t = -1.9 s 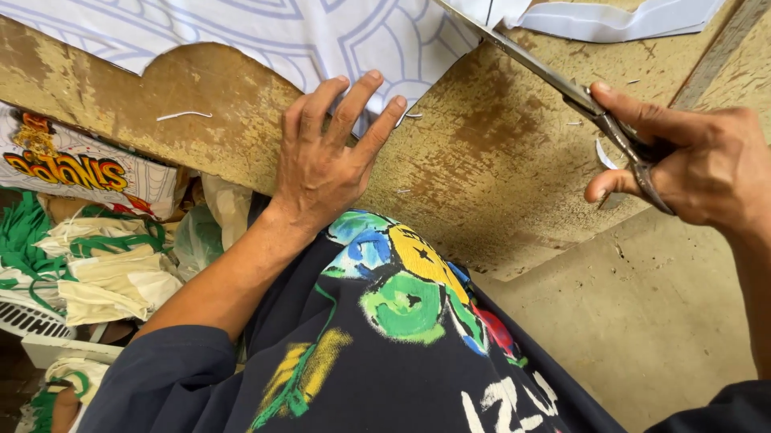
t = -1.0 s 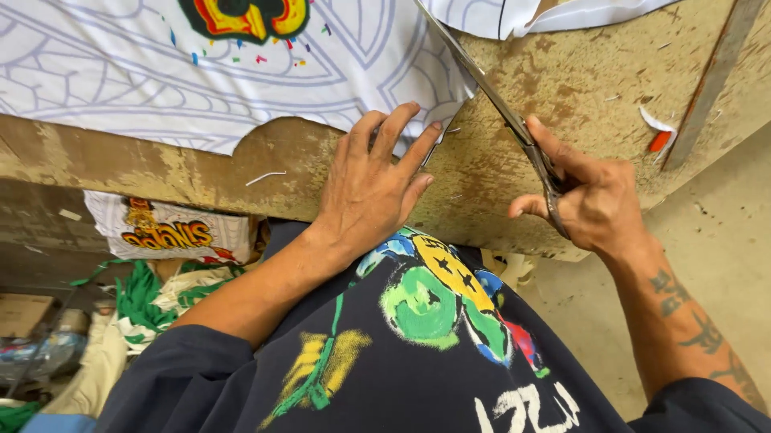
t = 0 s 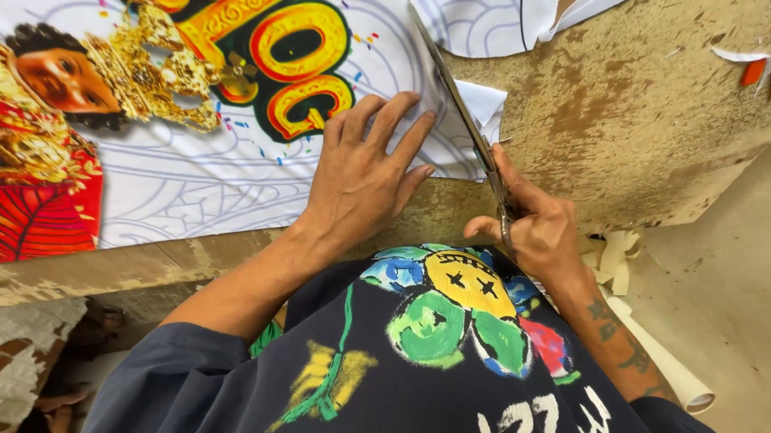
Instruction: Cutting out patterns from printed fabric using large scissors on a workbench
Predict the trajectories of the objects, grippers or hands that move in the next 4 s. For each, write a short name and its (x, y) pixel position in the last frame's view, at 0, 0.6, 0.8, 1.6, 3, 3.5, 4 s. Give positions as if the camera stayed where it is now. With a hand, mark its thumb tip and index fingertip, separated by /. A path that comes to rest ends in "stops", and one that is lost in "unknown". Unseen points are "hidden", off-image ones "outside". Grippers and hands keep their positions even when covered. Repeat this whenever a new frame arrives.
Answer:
large metal scissors: (478, 144) (446, 140) (436, 147) (394, 125) (356, 93) (551, 149) outside
printed Sinulog fabric panel: (193, 120) (123, 92) (113, 84) (102, 65) (92, 49) (106, 47) (255, 61)
left hand: (429, 162)/(429, 112) (346, 37)/(341, 10) (348, 54)/(342, 8) (346, 50)/(342, 6) (297, 22)/outside (354, 28)/outside outside
right hand: (466, 227)/(501, 149) (429, 217)/(461, 154) (408, 226)/(451, 161) (349, 191)/(405, 126) (323, 150)/(366, 105) (550, 277)/(582, 172) outside

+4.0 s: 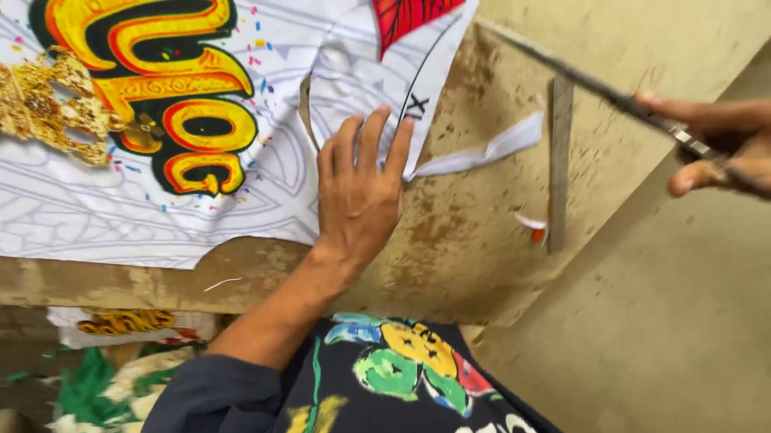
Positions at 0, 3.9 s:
large metal scissors: (638, 111) (621, 62)
printed Sinulog fabric panel: (157, 126) (15, 63)
curved fabric offcut marked XL: (379, 96) (427, 88)
left hand: (385, 151)/(406, 124) (432, 198)/(462, 179)
right hand: (669, 196)/(646, 98) (689, 156)/(631, 23)

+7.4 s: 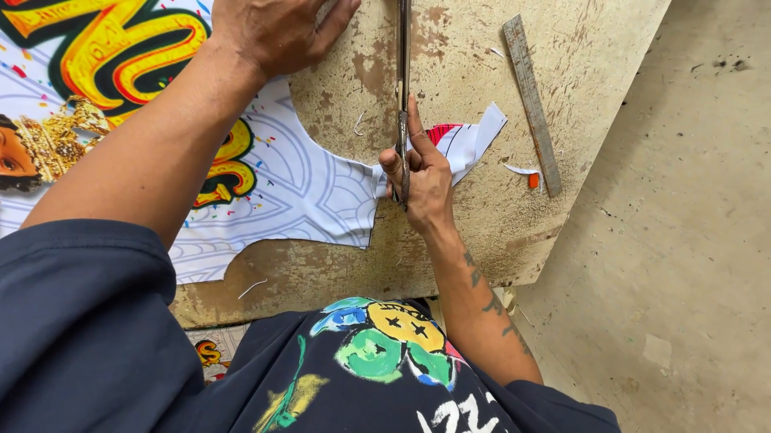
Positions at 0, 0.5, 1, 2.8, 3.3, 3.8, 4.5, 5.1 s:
large metal scissors: (402, 114) (406, 107) (404, 63) (436, 254) (481, 267) (476, 263) (520, 249) (529, 196)
printed Sinulog fabric panel: (90, 132) (90, 132) (90, 132) (90, 132) (90, 132) (26, 169) (165, 249) (311, 332)
curved fabric offcut marked XL: (452, 147) (452, 147) (452, 147) (468, 289) hidden hidden hidden hidden
small white fabric strip: hidden hidden hidden (442, 196) (466, 267) stops
right hand: (384, 149)/(415, 100) (389, 147)/(421, 95) (394, 98)/(413, 54) (406, 291)/(436, 246) (457, 296)/(503, 268) (453, 303)/(486, 262) (520, 290)/(526, 238) (576, 237)/(545, 188)

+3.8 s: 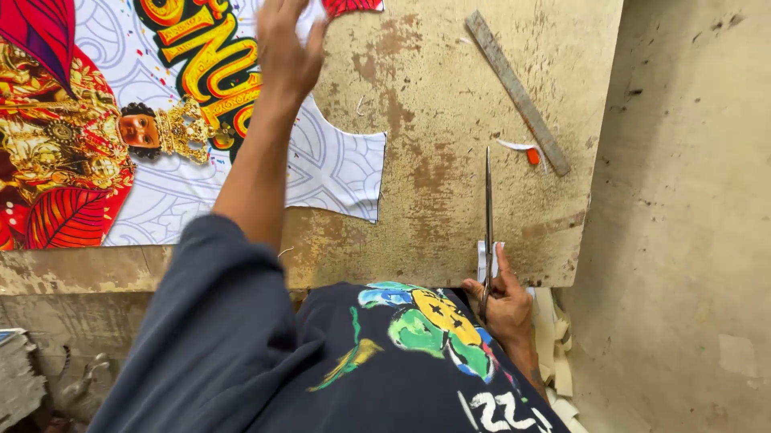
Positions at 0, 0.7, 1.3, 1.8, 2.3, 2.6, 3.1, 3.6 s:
large metal scissors: (489, 247) (524, 218) (534, 173) (488, 180) (492, 176) (474, 181) (460, 180) (448, 185)
printed Sinulog fabric panel: (151, 120) (226, 214) (307, 259) (284, 240) stops
left hand: (323, 18)/outside (270, 281)/(231, 213) (388, 228)/(365, 219) (388, 232)/(363, 218) (389, 231)/(363, 217) (392, 233)/(364, 217) (397, 231)/(366, 217) (389, 227)/(364, 217)
right hand: (467, 287)/(501, 246) (529, 262)/(532, 209) (580, 198)/(553, 167) (526, 211)/(503, 173) (526, 208)/(500, 170) (506, 217)/(481, 171) (496, 223)/(472, 172) (477, 230)/(457, 177)

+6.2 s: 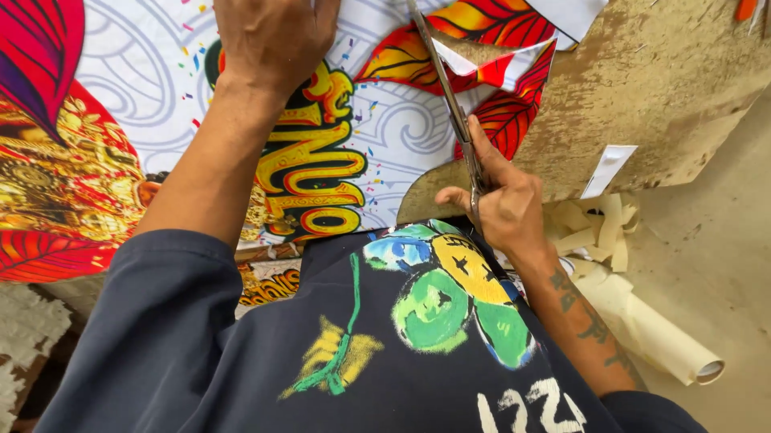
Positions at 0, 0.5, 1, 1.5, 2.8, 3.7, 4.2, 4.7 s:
large metal scissors: (459, 124) (432, 128) (407, 120) (419, 75) outside outside outside outside
printed Sinulog fabric panel: (169, 120) (169, 120) (169, 120) (169, 120) (191, 117) (153, 119) (65, 92) hidden
right hand: (441, 191)/(475, 119) (399, 183)/(446, 116) (363, 180)/(421, 117) (400, 157)/(430, 85) (538, 52)/outside outside outside outside

